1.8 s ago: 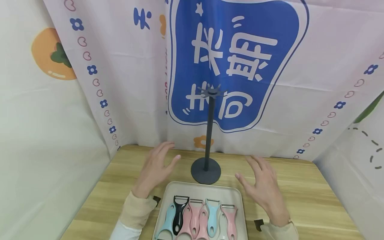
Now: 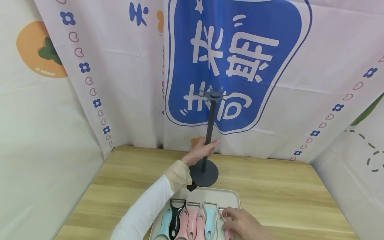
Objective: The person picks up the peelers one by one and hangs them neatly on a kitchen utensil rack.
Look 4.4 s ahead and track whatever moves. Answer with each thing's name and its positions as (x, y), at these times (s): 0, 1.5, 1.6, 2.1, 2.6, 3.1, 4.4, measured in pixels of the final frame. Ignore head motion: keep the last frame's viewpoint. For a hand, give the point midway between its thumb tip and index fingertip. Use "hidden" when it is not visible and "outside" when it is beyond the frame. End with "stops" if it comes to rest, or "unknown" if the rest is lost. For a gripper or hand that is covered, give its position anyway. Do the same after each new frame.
pink peeler: (227, 225) (229, 209) (229, 202) (235, 166) (229, 139) (222, 119) (217, 115)
right hand: (217, 232) (226, 209) (226, 204) (230, 167) (224, 140) (216, 121) (210, 117)

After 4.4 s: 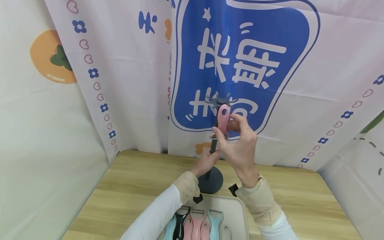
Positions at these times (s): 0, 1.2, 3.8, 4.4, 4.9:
pale grey peeler: (226, 233) (226, 233) (226, 231) (231, 221) (236, 200)
right hand: (216, 122) (224, 159) (221, 235) (224, 220) (228, 196)

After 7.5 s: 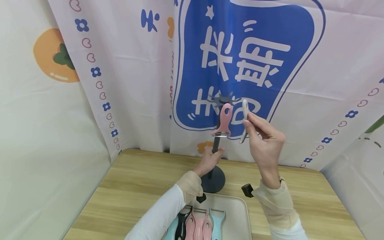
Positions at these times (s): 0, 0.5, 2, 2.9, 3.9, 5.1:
pale grey peeler: (245, 119) (240, 119) (234, 120) stops
light blue peeler: (217, 225) (217, 225) (217, 225) (217, 225) (217, 230) (224, 211)
right hand: (241, 118) (235, 117) (231, 119) (222, 172) (210, 228) (220, 209)

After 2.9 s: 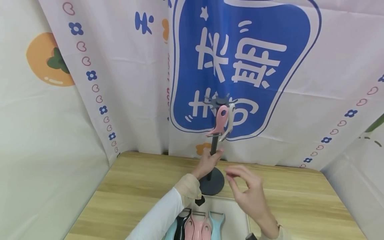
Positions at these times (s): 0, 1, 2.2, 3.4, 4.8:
light blue peeler: (217, 227) (216, 234) (223, 214) (246, 127) (237, 114)
right hand: (220, 175) (208, 231) (219, 211) (243, 128) (235, 114)

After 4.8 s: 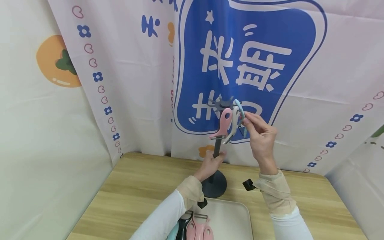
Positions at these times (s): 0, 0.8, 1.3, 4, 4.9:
light blue peeler: (241, 116) (239, 118) (237, 120) (237, 123) (237, 123)
pink peeler: (208, 234) (208, 234) (208, 234) (210, 232) (238, 182)
right hand: (239, 117) (235, 119) (234, 121) (204, 237) (228, 180)

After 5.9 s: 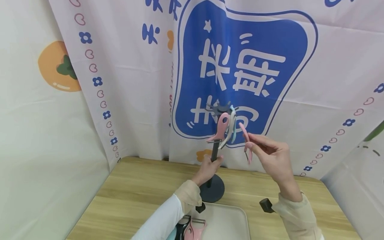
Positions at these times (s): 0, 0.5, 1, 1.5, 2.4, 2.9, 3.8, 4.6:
pink peeler: (247, 140) (249, 125) (241, 115) (237, 111) (231, 109) (230, 109) stops
right hand: (242, 140) (245, 123) (238, 112) (233, 111) (228, 113) (226, 114) (220, 137) (203, 146)

